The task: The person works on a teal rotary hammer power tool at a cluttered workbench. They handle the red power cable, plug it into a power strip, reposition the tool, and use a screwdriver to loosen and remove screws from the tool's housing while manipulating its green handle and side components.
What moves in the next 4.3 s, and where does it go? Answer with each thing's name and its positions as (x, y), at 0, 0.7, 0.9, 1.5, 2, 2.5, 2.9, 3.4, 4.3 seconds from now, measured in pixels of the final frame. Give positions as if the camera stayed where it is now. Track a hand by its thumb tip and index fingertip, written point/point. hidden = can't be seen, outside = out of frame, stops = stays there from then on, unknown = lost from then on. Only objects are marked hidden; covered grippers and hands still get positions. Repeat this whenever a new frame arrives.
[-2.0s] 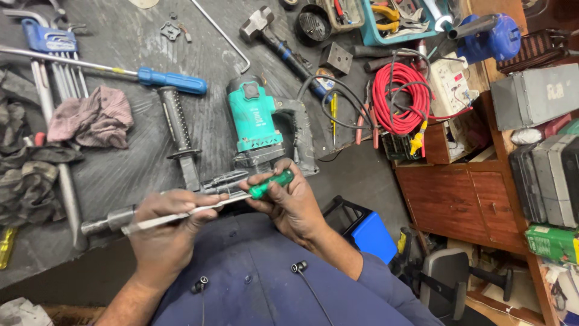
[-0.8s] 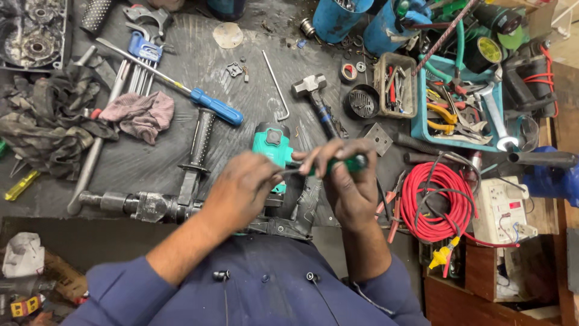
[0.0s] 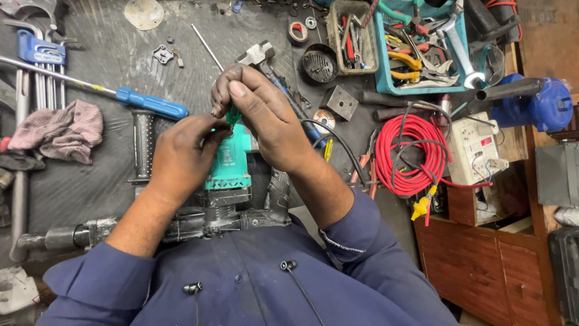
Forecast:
green-handled screwdriver: (233, 116) (232, 117) (232, 117) hidden hidden hidden (238, 112) (235, 112) (284, 80)
left hand: (226, 134)/(222, 126) (202, 106)/(202, 87) (209, 108)/(210, 85) (242, 117)/(228, 96) (225, 119)/(221, 103) (221, 122)/(226, 105) (225, 100)/(230, 85) (229, 135)/(220, 115) (226, 133)/(218, 125)
right hand: (236, 88)/(228, 103) (227, 81)/(233, 105) (238, 92)/(230, 107) (220, 144)/(230, 104) (203, 128)/(216, 88) (214, 126)/(224, 90) (236, 129)/(243, 109) (231, 129)/(230, 118) (276, 78)/(280, 59)

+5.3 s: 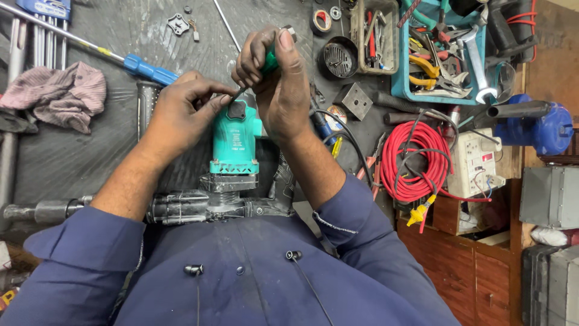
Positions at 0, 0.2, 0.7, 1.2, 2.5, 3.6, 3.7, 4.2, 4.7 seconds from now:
green-handled screwdriver: (262, 69) (247, 80) (248, 83) (233, 83) (246, 90) (247, 77) (246, 77) (240, 76) (288, 72)
left hand: (228, 103)/(232, 92) (227, 105)/(230, 94) (228, 106)/(229, 96) (226, 106)/(228, 94) (230, 112)/(226, 102) (215, 71)/(214, 31) (228, 71)/(241, 41) (214, 64)/(212, 58) (227, 111)/(225, 99)
right hand: (288, 36)/(265, 69) (263, 48)/(247, 73) (237, 70)/(240, 76) (251, 64)/(239, 75) (270, 63)/(259, 78) (317, 31)/(222, 54) (308, 35)/(221, 30) (230, 98)/(226, 82) (260, 88)/(266, 65)

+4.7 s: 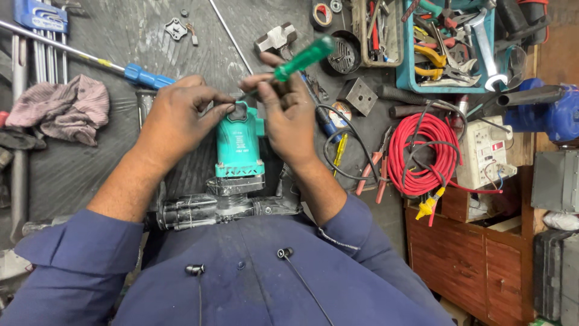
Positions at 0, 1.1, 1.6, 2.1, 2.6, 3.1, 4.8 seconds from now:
green-handled screwdriver: (288, 70) (231, 127) (220, 124) (268, 67) (305, 87) (303, 87) (287, 138)
left hand: (228, 113)/(226, 101) (222, 120)/(227, 98) (230, 124)/(227, 95) (229, 81)/(222, 76) (252, 75)/(277, 79) (265, 94)/(277, 83) unknown
right hand: (260, 88)/(265, 64) (249, 129)/(245, 101) (235, 122)/(242, 91) (273, 87)/(283, 81) (312, 97)/(300, 83) (300, 99)/(298, 81) (294, 144)/(294, 142)

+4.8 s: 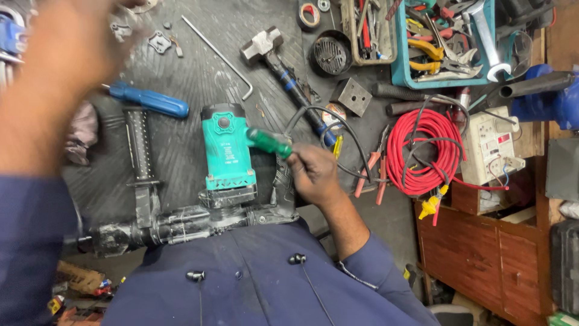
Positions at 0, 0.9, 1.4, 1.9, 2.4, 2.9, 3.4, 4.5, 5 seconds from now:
green-handled screwdriver: (276, 147) (213, 204) (224, 214) (197, 220) (209, 230) (232, 215) (242, 209) (238, 209) (244, 206)
right hand: (283, 152)/(283, 150) (290, 172)/(297, 159) (275, 191)/(286, 177) (264, 208)/(256, 194) (239, 221)/(235, 217) (260, 204)/(251, 199) (292, 184)/(290, 175) (296, 161)/(303, 148) (293, 163)/(306, 152)

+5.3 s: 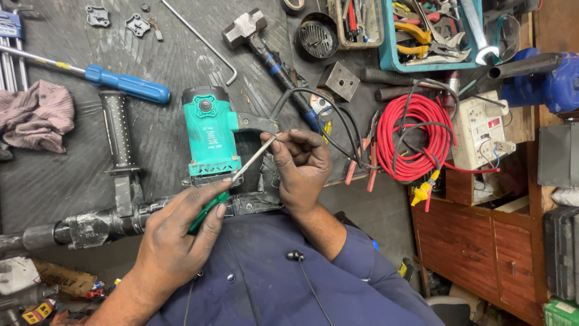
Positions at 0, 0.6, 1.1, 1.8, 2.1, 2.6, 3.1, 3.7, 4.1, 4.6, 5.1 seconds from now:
green-handled screwdriver: (224, 188) (231, 189) (230, 180) (180, 168) (173, 157) (152, 101) (170, 81) (190, 75) (194, 80) stops
left hand: (224, 207)/(224, 181) (229, 205)/(230, 179) (228, 198)/(225, 170) (181, 187)/(160, 167) (171, 178)/(159, 155) (172, 107)/(146, 89) (198, 89)/(166, 69) (214, 90)/(187, 63) (212, 97)/(192, 66) (206, 94)/(189, 56) (202, 108)/(200, 103)
right hand: (277, 147)/(291, 134) (278, 148)/(294, 139) (279, 144)/(294, 133) (276, 164)/(293, 136) (271, 165)/(289, 136) (266, 172)/(256, 166) (266, 160)/(255, 148) (262, 121)/(259, 113) (222, 70)/(220, 59) (193, 61)/(187, 43) (162, 49)/(166, 64)

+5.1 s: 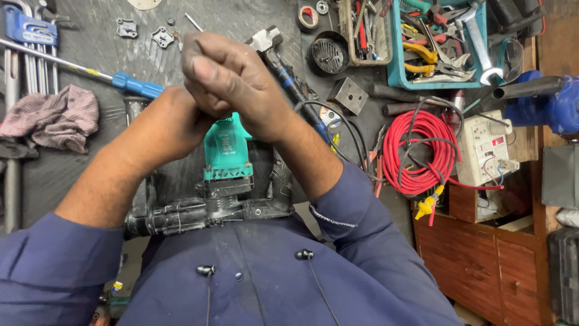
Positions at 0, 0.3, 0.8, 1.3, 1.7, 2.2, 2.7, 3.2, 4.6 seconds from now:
green-handled screwdriver: (216, 90) (216, 92) (216, 92) (220, 90) (230, 93) (284, 93) (282, 121) (286, 116) (120, 126)
small carbon brush: hidden hidden hidden hidden hidden hidden (199, 89) (160, 33) (161, 34)
left hand: (219, 116)/(218, 111) (219, 106)/(211, 102) (215, 109)/(213, 97) (220, 109)/(210, 97) (222, 124)/(217, 107) (222, 119)/(211, 109) (193, 84)/(191, 83) (163, 10)/(159, 5) (145, 129)/(117, 125)
right hand: (196, 62)/(194, 75) (203, 116)/(205, 66) (210, 110)/(220, 90) (217, 112)/(219, 97) (223, 112)/(221, 98) (263, 108)/(263, 96) (262, 127)/(261, 115) (258, 118)/(256, 105) (291, 141)/(278, 147)

